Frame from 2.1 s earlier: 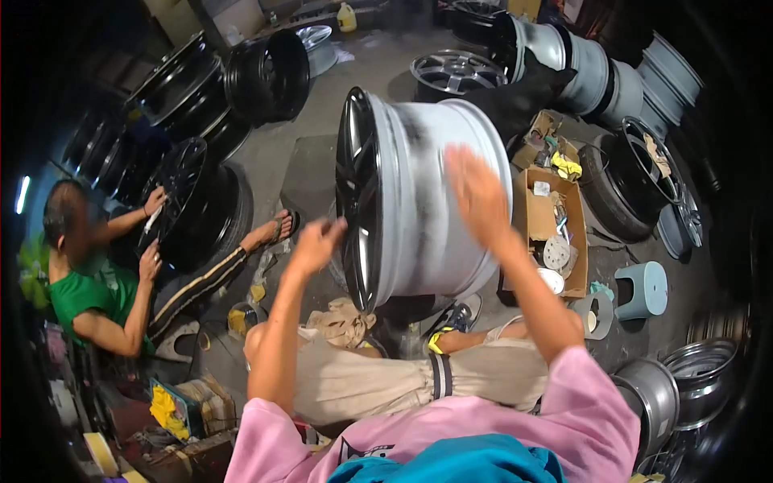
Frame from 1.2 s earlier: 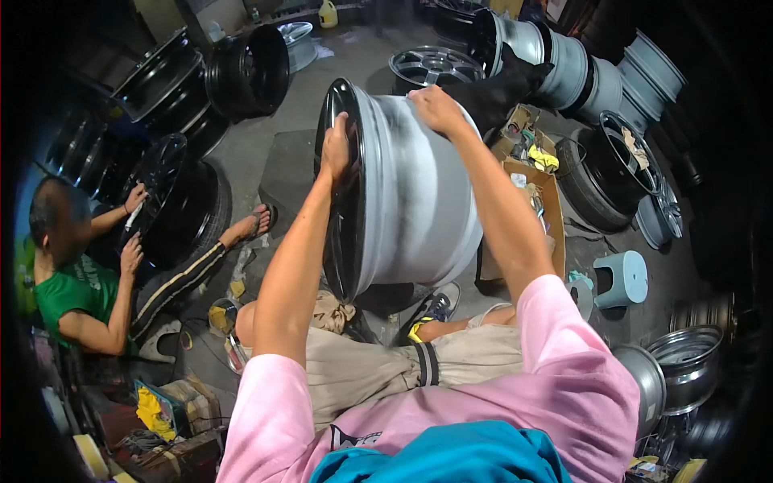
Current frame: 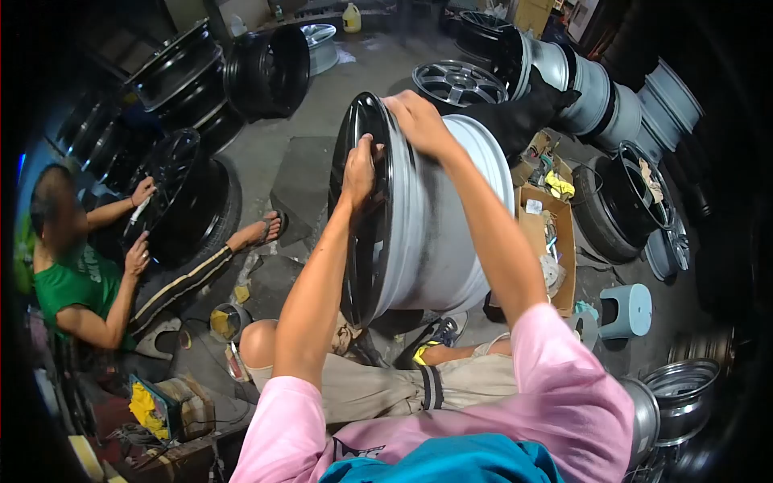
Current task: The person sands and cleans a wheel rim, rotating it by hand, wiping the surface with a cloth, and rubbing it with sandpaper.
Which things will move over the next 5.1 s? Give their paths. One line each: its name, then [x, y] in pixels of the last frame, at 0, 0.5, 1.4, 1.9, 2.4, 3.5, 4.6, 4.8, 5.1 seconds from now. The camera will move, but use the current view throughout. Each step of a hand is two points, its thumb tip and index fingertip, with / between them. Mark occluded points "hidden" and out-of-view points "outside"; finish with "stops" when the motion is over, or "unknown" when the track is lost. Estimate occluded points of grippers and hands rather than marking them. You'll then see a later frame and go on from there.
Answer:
grey wheel rim with black face: [420, 211] [416, 207] [418, 215] [423, 216] [424, 216] [417, 220] [405, 205] [415, 208] [417, 214]
small piece of sandpaper: [398, 167] [384, 207] [374, 97] [489, 245] [410, 133] hidden hidden hidden hidden
left hand: [359, 133]/[381, 154] [364, 134]/[382, 164] [360, 136]/[382, 153] [364, 137]/[375, 165] [361, 133]/[386, 151] [351, 136]/[381, 151] [375, 137]/[389, 167] [363, 134]/[380, 167] [366, 134]/[379, 168]
right hand: [388, 102]/[387, 101] [390, 236]/[380, 211] [387, 106]/[374, 97] [484, 275]/[483, 250] [418, 157]/[412, 136] [478, 340]/[482, 322] [478, 178]/[472, 160] [447, 118]/[445, 118] [485, 174]/[478, 159]

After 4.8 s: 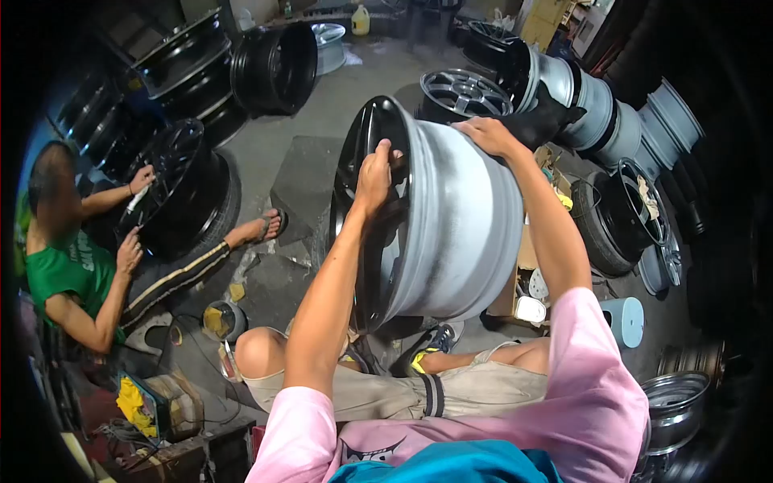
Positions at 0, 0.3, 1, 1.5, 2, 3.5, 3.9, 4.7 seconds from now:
grey wheel rim with black face: [425, 215] [429, 221] [426, 228] [423, 215] [421, 208] [412, 232] [420, 243] [427, 236]
small piece of sandpaper: hidden hidden [511, 323] [486, 347] [484, 319] [507, 249] [493, 278] [431, 258]
left hand: [381, 137]/[394, 172] [384, 137]/[394, 173] [346, 185]/[354, 183] [344, 245]/[339, 238] [340, 251]/[331, 246] [331, 261]/[341, 282] [334, 183]/[330, 192] [387, 180]/[394, 209]
right hand: [460, 127]/[457, 127] [498, 185]/[492, 170] [516, 330]/[510, 320] [502, 352]/[492, 343] [500, 316]/[488, 308] [504, 247]/[491, 256] [483, 284]/[487, 267] [436, 276]/[430, 255]

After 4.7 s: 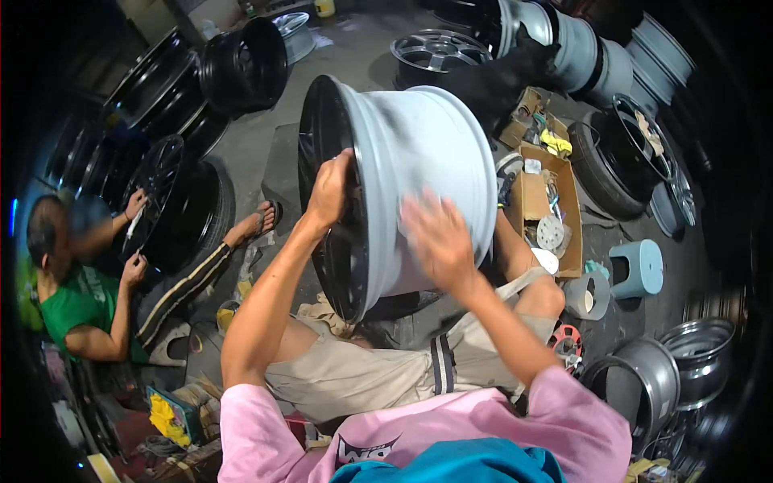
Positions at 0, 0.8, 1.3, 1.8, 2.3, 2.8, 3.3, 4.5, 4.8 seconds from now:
grey wheel rim with black face: [396, 196] [399, 196] [390, 194] [379, 190] [379, 195] [381, 194] [388, 193] [394, 188] [399, 191]
small piece of sandpaper: [405, 217] hidden hidden [374, 92] [364, 84] [363, 135] [364, 227] [495, 276] [451, 295]
left hand: [342, 146]/[359, 174] [344, 145]/[352, 172] [350, 151]/[358, 181] [345, 153]/[351, 188] [346, 148]/[351, 183] [321, 150]/[339, 162] [276, 179]/[286, 191] [306, 231]/[299, 236] [311, 222]/[313, 232]
right hand: [415, 236]/[403, 215] [430, 111]/[424, 104] [480, 242]/[477, 218] [380, 96]/[381, 95] [362, 85]/[369, 90] [357, 106]/[352, 95] [370, 250]/[359, 229] [505, 270]/[496, 269] [452, 289]/[451, 302]

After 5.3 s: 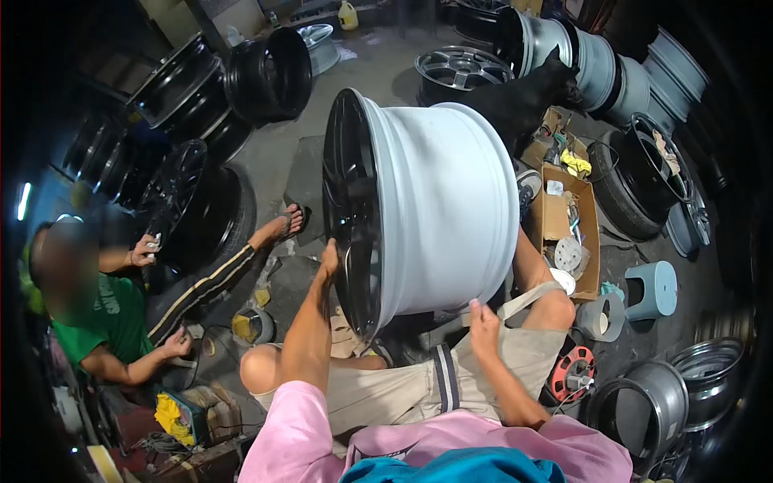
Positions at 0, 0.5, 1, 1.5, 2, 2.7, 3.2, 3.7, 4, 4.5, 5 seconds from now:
grey wheel rim with black face: [419, 211] [418, 216] [416, 215] [413, 215] [414, 212] [399, 203] [392, 196] [402, 209] [400, 208] [400, 207] [386, 230]
small piece of sandpaper: [469, 316] [514, 244] [428, 112] [456, 150] [419, 265] [492, 211] [433, 152] [371, 101] [405, 187] [380, 255] [359, 174]
left hand: [332, 236]/[342, 248] [342, 250]/[357, 254] [313, 201]/[319, 215] [314, 211]/[319, 223] [336, 185]/[340, 195] [388, 216]/[376, 202] [377, 206]/[368, 212] [368, 201]/[361, 224] [348, 198]/[360, 203] [312, 191]/[359, 202] [265, 194]/[312, 200]
right hand: [473, 301]/[472, 317] [515, 257]/[511, 242] [428, 107]/[441, 116] [469, 165]/[464, 145] [436, 267]/[423, 248] [490, 240]/[491, 215] [405, 145]/[397, 130] [377, 107]/[376, 104] [389, 207]/[381, 179] [369, 270]/[357, 256] [363, 204]/[357, 183]

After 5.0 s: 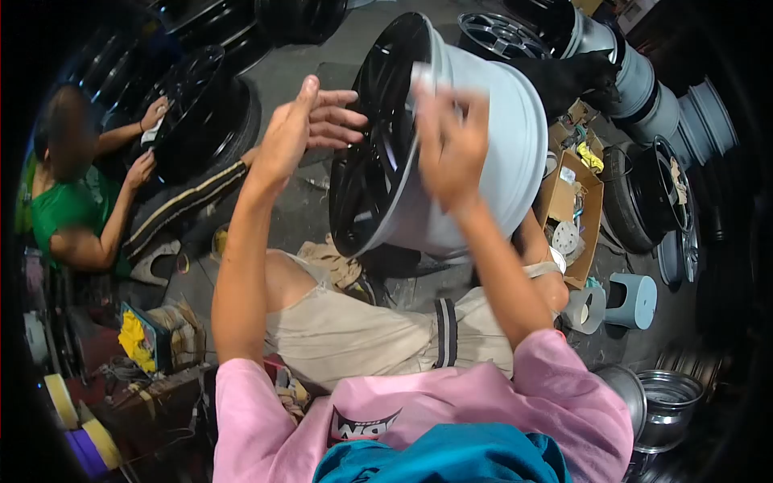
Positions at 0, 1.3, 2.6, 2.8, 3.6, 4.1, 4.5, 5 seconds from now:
grey wheel rim with black face: [435, 142] [463, 175] [448, 149] [440, 144] [444, 152] [421, 152] [413, 150] [447, 151]
small piece of sandpaper: [422, 80] hidden hidden [458, 45] [524, 76] [511, 257] [456, 270] [472, 266]
left hand: [309, 75]/[352, 99] [332, 127]/[331, 149] [342, 142]/[336, 158] [336, 142]/[333, 159] [344, 174]/[344, 163] [334, 174]/[338, 154] [343, 169]/[343, 162] [354, 188]/[358, 181]
right hand: [418, 110]/[416, 88] [515, 212]/[516, 189] [464, 146]/[460, 119] [457, 41]/[458, 50] [517, 83]/[515, 81] [512, 272]/[511, 256] [458, 268]/[456, 270] [477, 255]/[475, 267]

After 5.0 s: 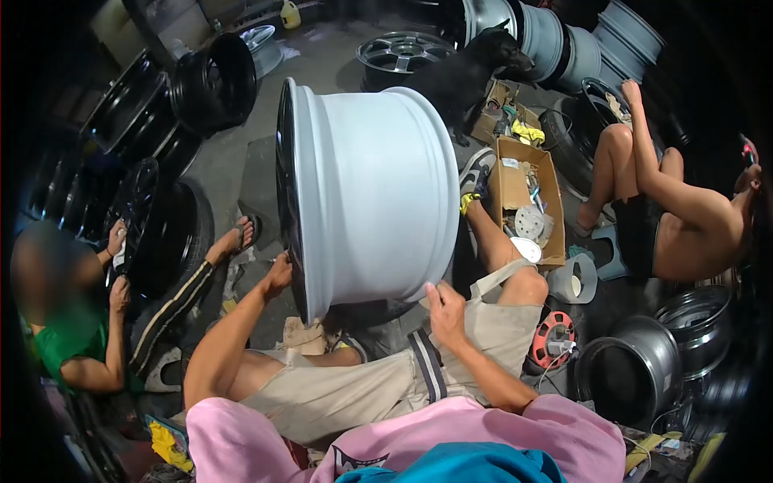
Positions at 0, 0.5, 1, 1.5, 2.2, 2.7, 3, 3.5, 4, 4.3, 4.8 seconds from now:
grey wheel rim with black face: [368, 197] [366, 194] [361, 192] [358, 190] [356, 191] [345, 213] [339, 221] [302, 241] [322, 235] [322, 233] [325, 221]
small piece of sandpaper: [429, 296] [455, 203] hidden hidden hidden hidden hidden hidden [372, 307] [404, 191] hidden
left hand: [301, 261]/[304, 253] [310, 266]/[300, 255] [303, 267]/[300, 261] [296, 249]/[291, 255] [290, 246]/[285, 252] [264, 236]/[267, 254] [272, 238]/[274, 251] [316, 248]/[320, 263] [330, 246]/[324, 230] [313, 255]/[306, 234] [310, 262]/[290, 272]
right hand: [429, 284]/[433, 295] [440, 216]/[439, 193] [369, 93]/[376, 94] [371, 90]/[378, 93] [387, 93]/[389, 93] [423, 196]/[410, 173] [423, 136]/[420, 124] [452, 234]/[444, 206] [387, 325]/[378, 307] [408, 217]/[401, 193] [400, 139]/[398, 125]

